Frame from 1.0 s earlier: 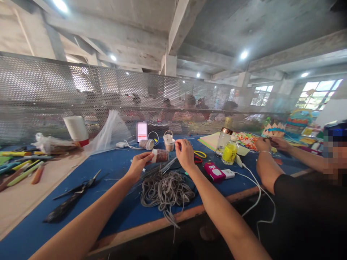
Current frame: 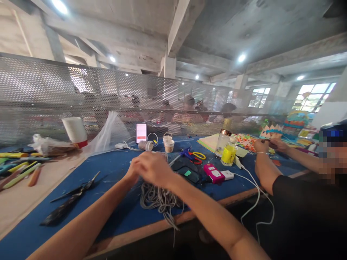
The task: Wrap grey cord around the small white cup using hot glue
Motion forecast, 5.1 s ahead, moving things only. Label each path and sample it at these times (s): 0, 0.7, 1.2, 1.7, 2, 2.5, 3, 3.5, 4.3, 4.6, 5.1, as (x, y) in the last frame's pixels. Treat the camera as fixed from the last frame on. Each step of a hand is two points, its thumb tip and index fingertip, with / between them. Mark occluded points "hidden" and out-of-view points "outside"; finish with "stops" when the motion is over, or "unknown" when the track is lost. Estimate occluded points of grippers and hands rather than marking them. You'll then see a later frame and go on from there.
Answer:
blue hot glue gun: (188, 153) (186, 153) (196, 143) (186, 139) (180, 143) (172, 148) (169, 154) stops
right hand: (135, 167)/(134, 166) (189, 155)/(190, 152) (199, 146)/(201, 143) (188, 144)/(187, 143) (180, 148)/(178, 148) (171, 153)/(171, 155) (168, 159)/(169, 160) (167, 161)/(169, 161) (167, 161)/(168, 159) stops

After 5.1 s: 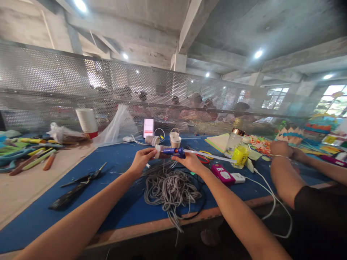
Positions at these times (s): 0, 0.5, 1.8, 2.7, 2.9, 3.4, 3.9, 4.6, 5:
blue hot glue gun: (175, 152) (175, 152) (177, 150) (178, 150) (178, 149) (177, 150) (176, 151) (178, 148) (180, 144)
right hand: (173, 158)/(174, 155) (173, 158)/(174, 155) (174, 156)/(176, 153) (176, 155)/(177, 152) (176, 154)/(177, 152) (175, 155)/(177, 152) (174, 157)/(175, 154) (176, 154)/(177, 156) (180, 150)/(176, 155)

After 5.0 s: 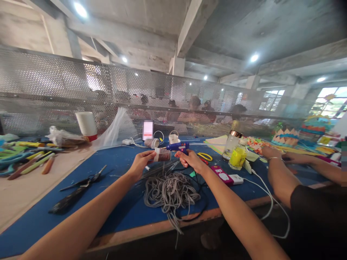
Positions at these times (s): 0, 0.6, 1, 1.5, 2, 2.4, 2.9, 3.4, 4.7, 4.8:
small cord-wrapped white cup: (163, 155) (164, 155) (161, 150) (160, 149) (165, 152) (165, 153) (167, 156) (169, 158) (171, 161) (171, 161)
blue hot glue gun: (179, 147) (181, 147) (193, 143) (197, 150) (195, 153) (198, 155) stops
left hand: (157, 153)/(159, 153) (159, 154)/(160, 153) (154, 150)/(155, 150) (153, 149)/(154, 148) (158, 152)/(160, 151) (158, 153)/(160, 151) (161, 155)/(163, 154) (163, 157)/(166, 156) (165, 160)/(167, 161) (165, 160)/(167, 161)
right hand: (179, 153)/(176, 157) (179, 151)/(180, 154) (192, 147)/(196, 144) (200, 155)/(202, 152) (197, 154)/(200, 150) (167, 155)/(165, 149) (170, 152)/(170, 152) stops

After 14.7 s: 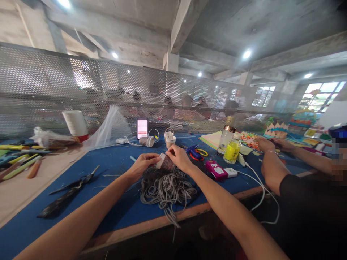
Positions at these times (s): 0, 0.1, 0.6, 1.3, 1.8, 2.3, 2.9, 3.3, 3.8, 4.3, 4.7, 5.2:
small cord-wrapped white cup: (166, 162) (166, 162) (166, 162) (165, 163) (166, 163) (166, 163) (167, 160) (165, 155) (164, 152) (162, 152) (159, 150) (159, 149)
left hand: (162, 159)/(163, 160) (161, 159)/(162, 160) (161, 159)/(163, 160) (161, 159)/(163, 160) (161, 159)/(163, 160) (161, 160)/(163, 160) (161, 159)/(163, 158) (158, 155)/(160, 154) (156, 153)/(159, 153) (156, 153)/(158, 154) (154, 151)/(155, 151) (153, 151)/(155, 151)
right hand: (167, 152)/(168, 153) (167, 152)/(168, 153) (168, 153)/(168, 153) (167, 153)/(168, 153) (167, 152)/(168, 153) (167, 153)/(168, 154) (169, 149)/(169, 151) (168, 150)/(169, 147) (163, 157)/(166, 146) (165, 155)/(164, 151) (164, 155)/(166, 157) (166, 154)/(166, 151)

